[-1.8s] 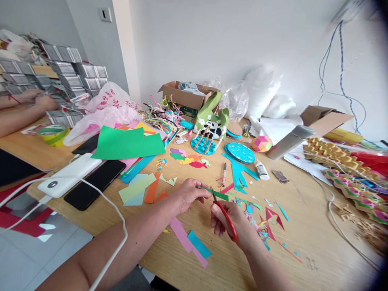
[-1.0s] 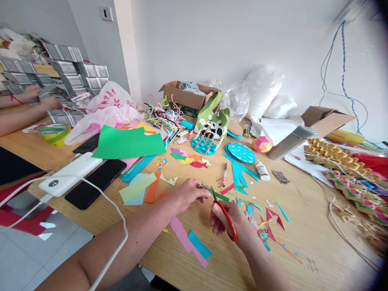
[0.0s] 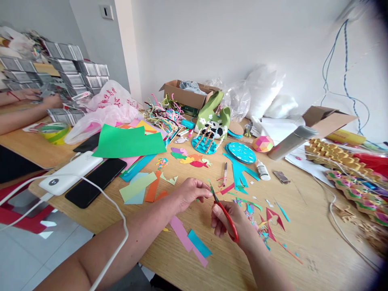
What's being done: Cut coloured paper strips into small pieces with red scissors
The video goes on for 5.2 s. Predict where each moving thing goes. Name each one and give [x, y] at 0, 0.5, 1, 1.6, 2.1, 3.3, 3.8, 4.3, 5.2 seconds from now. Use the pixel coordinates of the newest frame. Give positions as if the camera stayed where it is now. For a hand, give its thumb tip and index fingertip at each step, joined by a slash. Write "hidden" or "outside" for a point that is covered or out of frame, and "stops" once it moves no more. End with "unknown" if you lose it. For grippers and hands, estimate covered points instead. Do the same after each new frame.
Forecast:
green paper strip: [215, 195] [214, 193] [214, 193] [213, 191] [209, 188] [213, 197] [214, 199] [214, 199] [213, 195]
left hand: [214, 195]/[211, 195] [213, 195]/[212, 195] [213, 196]/[212, 196] [215, 196]/[213, 195] [209, 184]/[206, 186] [214, 195]/[211, 195] stops

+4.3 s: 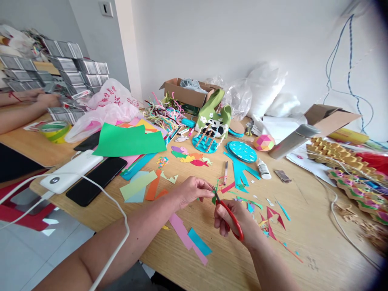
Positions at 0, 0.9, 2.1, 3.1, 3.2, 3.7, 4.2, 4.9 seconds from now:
red-handled scissors: [229, 213] [227, 213] [227, 213] [227, 214] [227, 214] [227, 214] [239, 204] [247, 203]
green paper strip: [214, 198] [214, 194] [213, 191] [213, 190] [213, 190] [213, 192] [217, 195] [218, 195]
left hand: [216, 196]/[213, 196] [215, 194]/[213, 195] [215, 194]/[212, 195] [213, 192]/[212, 193] [213, 192]/[212, 193] [213, 193]/[212, 194] [217, 196]/[216, 196] [209, 188]/[208, 190]
right hand: [214, 205]/[218, 220] [212, 208]/[217, 220] [210, 209]/[217, 219] [209, 209]/[217, 219] [210, 209]/[217, 220] [210, 210]/[220, 221] [218, 193]/[224, 198] [228, 189]/[232, 196]

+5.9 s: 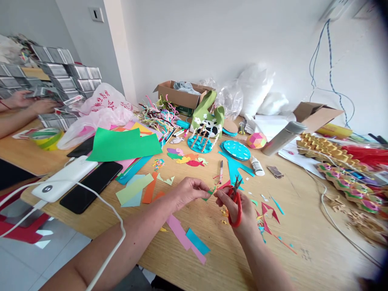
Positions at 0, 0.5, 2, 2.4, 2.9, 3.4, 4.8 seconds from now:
red-handled scissors: [237, 201] [222, 209] stops
green paper strip: [211, 192] [203, 178] [200, 177] [203, 183] stops
left hand: [213, 196]/[211, 194] [204, 174]/[204, 175] [201, 180]/[198, 180] [206, 186]/[201, 186] [208, 188]/[205, 188] [209, 190]/[207, 190] [209, 190]/[208, 192]
right hand: [217, 191]/[220, 197] [206, 200]/[210, 213] [201, 201]/[209, 214] stops

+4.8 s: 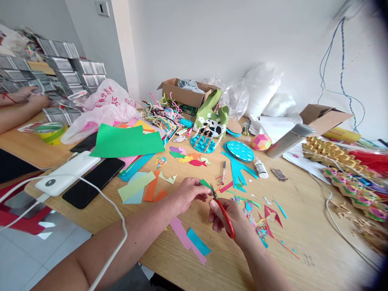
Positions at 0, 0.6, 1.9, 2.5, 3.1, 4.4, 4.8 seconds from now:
green paper strip: [206, 184] [206, 185] [208, 184] [210, 184] [211, 184] [214, 187] [216, 188]

